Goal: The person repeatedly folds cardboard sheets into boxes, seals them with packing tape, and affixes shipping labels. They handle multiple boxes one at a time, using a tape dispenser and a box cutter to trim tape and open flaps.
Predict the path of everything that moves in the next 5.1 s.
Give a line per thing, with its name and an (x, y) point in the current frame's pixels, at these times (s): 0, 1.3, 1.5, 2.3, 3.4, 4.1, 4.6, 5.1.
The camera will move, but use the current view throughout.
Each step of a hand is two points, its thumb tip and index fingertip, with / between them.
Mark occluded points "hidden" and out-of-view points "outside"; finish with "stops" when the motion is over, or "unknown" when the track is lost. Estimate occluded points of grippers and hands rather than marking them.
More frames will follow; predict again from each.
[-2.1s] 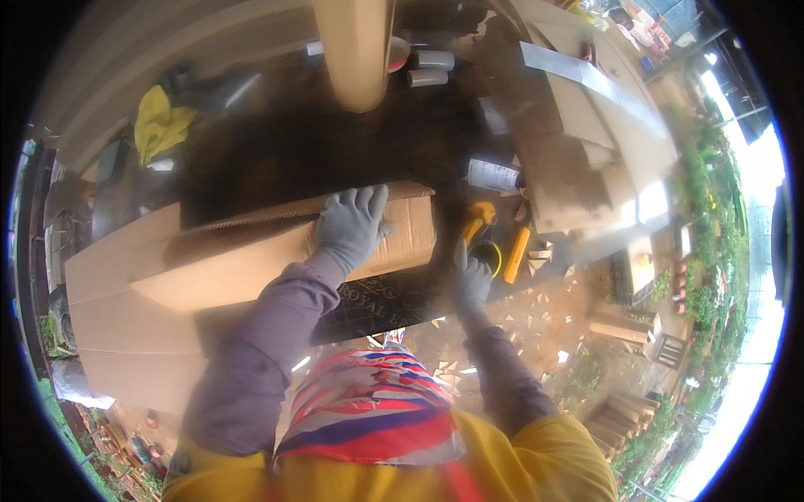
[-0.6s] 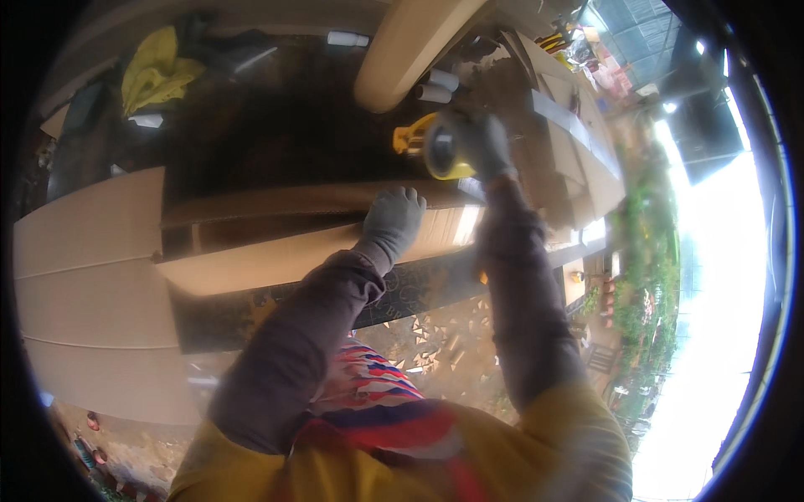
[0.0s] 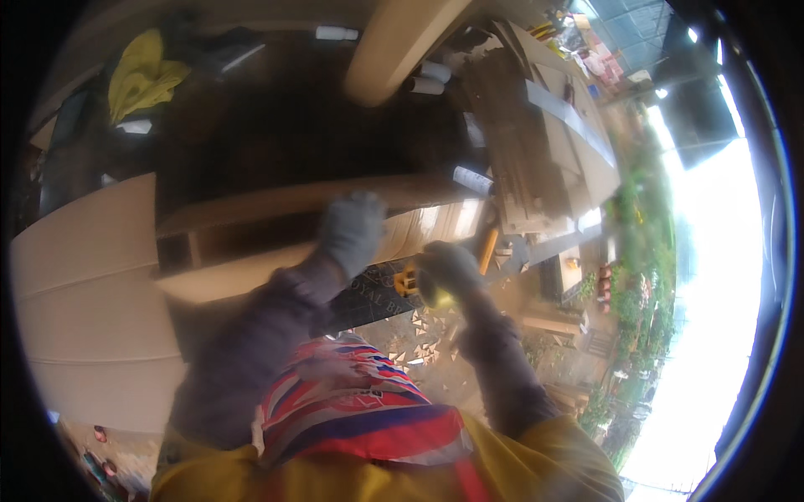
long cardboard box: (324, 236) (348, 253) (346, 256) (325, 265) (307, 258) (332, 256) (329, 256) (300, 262)
yellow tape dispenser: (425, 284) (241, 332) (325, 380) (155, 469) (479, 165) (509, 199) stops
white shipping label: (472, 179) (472, 179) (472, 179) (472, 179) (472, 179) (472, 179) (466, 187) (446, 191)
left hand: (378, 221)/(371, 213) (359, 245)/(339, 246) (358, 243)/(343, 245) (303, 274)/(285, 269) (177, 266)/(189, 252) (353, 219)/(339, 215) (380, 221)/(372, 213) (421, 220)/(418, 218)
right hand: (428, 267)/(429, 259) (386, 200)/(379, 194) (408, 291)/(411, 279) (347, 328)/(352, 306) (430, 177)/(427, 162) (432, 247)/(435, 221) (479, 182)/(479, 186) (457, 224)/(447, 224)

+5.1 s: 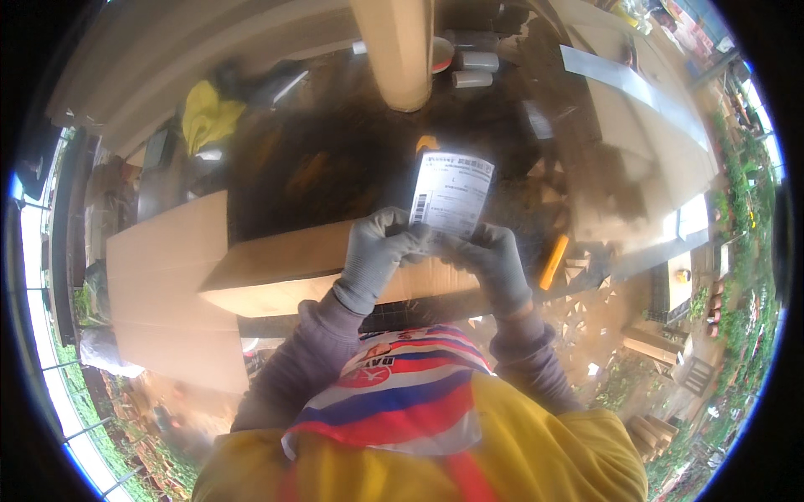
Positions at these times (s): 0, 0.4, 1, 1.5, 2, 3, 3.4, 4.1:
white shipping label: (450, 195) (406, 213) (391, 218) (324, 263) (317, 256) (310, 257) stops
left hand: (417, 228)/(416, 226) (352, 281)/(359, 270) (349, 276)/(354, 279) (353, 283)/(361, 280) (351, 292)/(349, 289) (345, 294)/(344, 295) (344, 295)/(344, 296) (325, 294)/(319, 294)
right hand: (452, 232)/(447, 232) (400, 255)/(398, 258) (394, 260)/(398, 249) (375, 287)/(370, 274) (364, 294)/(362, 282) (363, 296)/(363, 283) (357, 307)/(353, 285) (374, 269)/(370, 267)

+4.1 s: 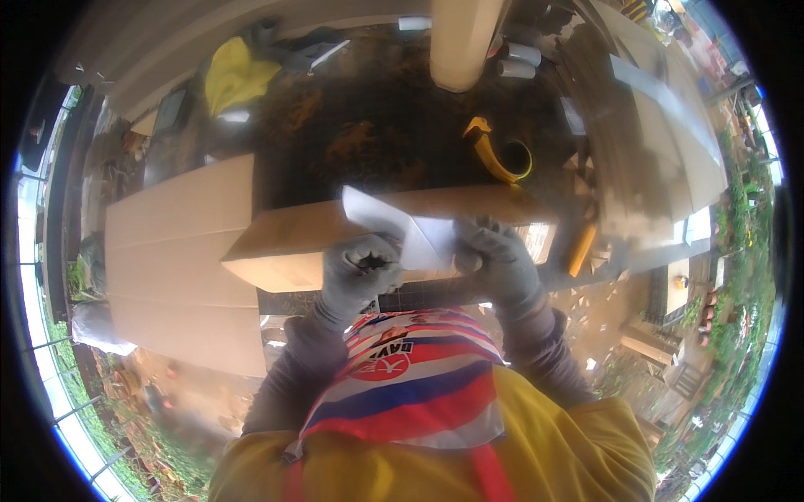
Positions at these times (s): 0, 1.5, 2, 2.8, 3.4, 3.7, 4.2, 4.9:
long cardboard box: (383, 241) (398, 239) (389, 240) (395, 241) (385, 246) (406, 249) (399, 238) (410, 222)
yellow tape dispenser: (500, 152) (493, 155) (534, 143) (433, 184) (481, 262) (415, 195) (436, 309) (481, 165)
white label backing paper: (430, 243) (173, 213) stops
left hand: (396, 264)/(393, 263) (302, 277)/(288, 223) (435, 248)/(423, 214) (409, 241)/(386, 228) (368, 255)/(343, 244) (400, 253)/(376, 251) (360, 246)/(341, 242) (472, 265)/(475, 202)
right hand: (454, 239)/(449, 237) (504, 174)/(498, 141) (535, 137)/(538, 118) (418, 146)/(429, 141) (475, 238)/(475, 231) (386, 168)/(407, 159) (438, 297)/(445, 277) (492, 145)/(482, 135)

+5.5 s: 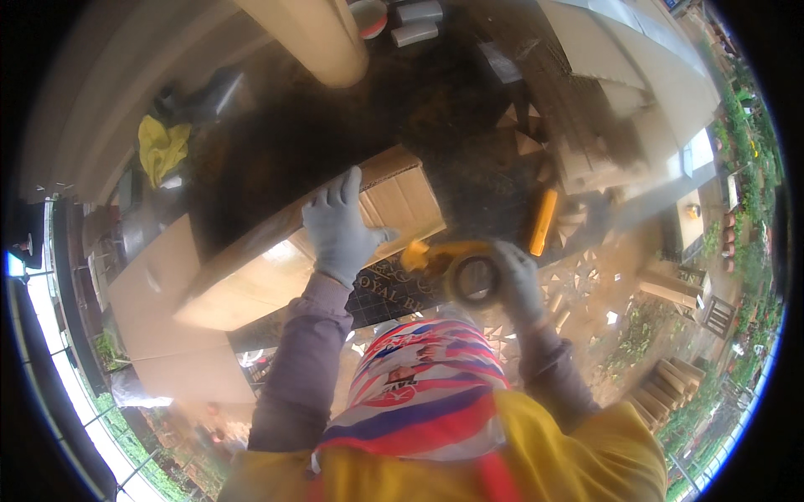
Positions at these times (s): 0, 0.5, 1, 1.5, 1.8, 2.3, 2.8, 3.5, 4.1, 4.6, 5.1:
long cardboard box: (314, 245) (287, 192) (330, 251) (326, 258) (284, 212) (315, 222) (316, 243) (323, 260) (320, 259) (279, 259) (261, 235)
yellow tape dispenser: (459, 271) (510, 264) (376, 161) (471, 287) (429, 218) (552, 249) (398, 152) (514, 268) (457, 114) stops
left hand: (385, 230)/(356, 175) (375, 211)/(363, 165) (407, 266)/(357, 230) (380, 267)/(357, 222) (347, 171)/(323, 115) (390, 279)/(401, 257) (412, 265)/(393, 216) (395, 193)/(391, 184) (462, 292)/(467, 283) (282, 263)/(269, 266) (238, 266)/(234, 231)
right hand: (470, 257)/(469, 237) (531, 260)/(536, 242) (371, 125)/(358, 118) (484, 264)/(473, 253) (470, 208)/(463, 202) (581, 250)/(581, 228) (419, 120)/(406, 111) (525, 253)/(519, 241) (385, 195)/(381, 192) (398, 268)/(383, 249) (398, 276)/(425, 253)

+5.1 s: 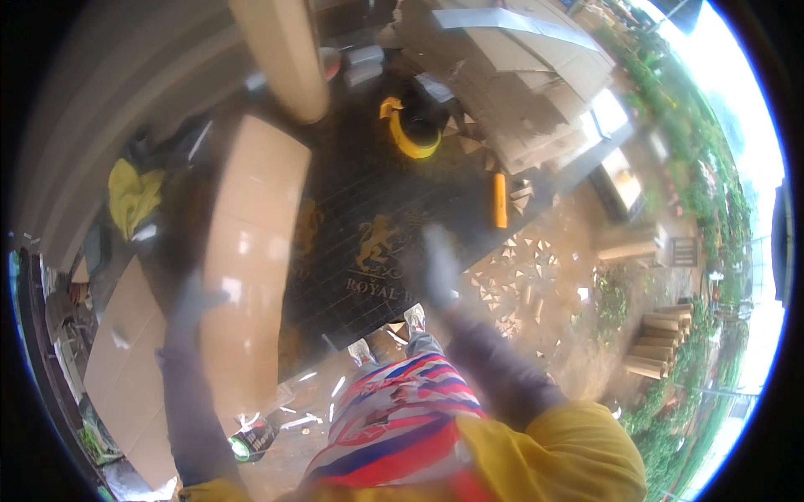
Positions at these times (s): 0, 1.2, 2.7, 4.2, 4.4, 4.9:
long cardboard box: (251, 264) (346, 299) (365, 300) (332, 269) (339, 271) (383, 234)
orange box cutter: (500, 201) (548, 305) (541, 369) (530, 290) (491, 262) (496, 185)
left hand: (232, 296)/(222, 264) (402, 239)/(380, 246) (453, 293)/(446, 268) (425, 239)/(409, 216) (427, 239)/(414, 212) (432, 235)/(417, 213)
right hand: (394, 266)/(413, 240) (530, 307)/(526, 313) (518, 347)/(511, 352) (499, 282)/(506, 280) (484, 276)/(486, 273) (464, 188)/(453, 171)

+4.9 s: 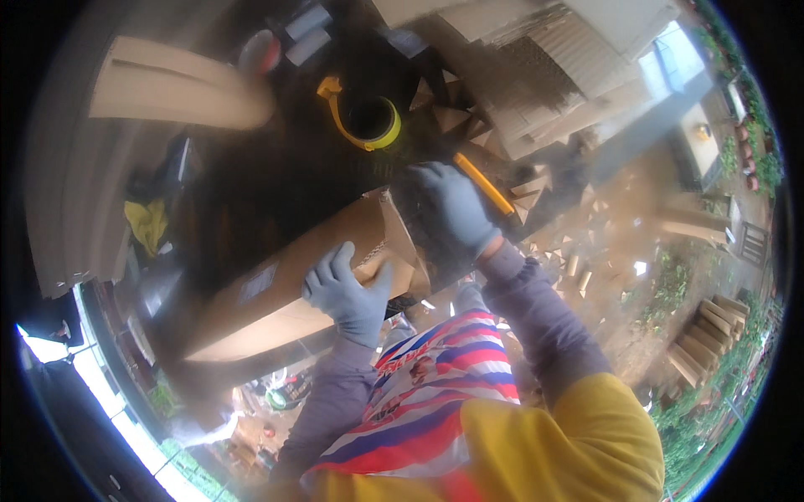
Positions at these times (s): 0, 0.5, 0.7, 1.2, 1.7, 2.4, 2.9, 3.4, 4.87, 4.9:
long cardboard box: (308, 279) (313, 273) (310, 273) (287, 276) (277, 287) (276, 296) (222, 225) (278, 283) (303, 283) (301, 280)
yellow tape dispenser: (361, 117) (361, 117) (361, 117) (355, 109) (383, 195) (384, 309) (418, 254) (501, 249) (467, 175) (468, 175)
left hand: (381, 262)/(351, 246) (367, 260)/(348, 249) (368, 259)/(352, 249) (377, 261)/(359, 250) (378, 263)/(364, 252) (350, 278)/(311, 255) (234, 237)/(196, 220) (300, 314)/(281, 307) (448, 275)/(456, 232) (437, 271)/(440, 219)
right hand: (422, 199)/(406, 177) (398, 258)/(374, 223) (398, 217)/(387, 195) (366, 138)/(352, 114) (380, 192)/(362, 183) (408, 289)/(404, 274) (442, 255)/(442, 235) (531, 255)/(524, 247) (496, 163)/(493, 147) (499, 162)/(496, 146)

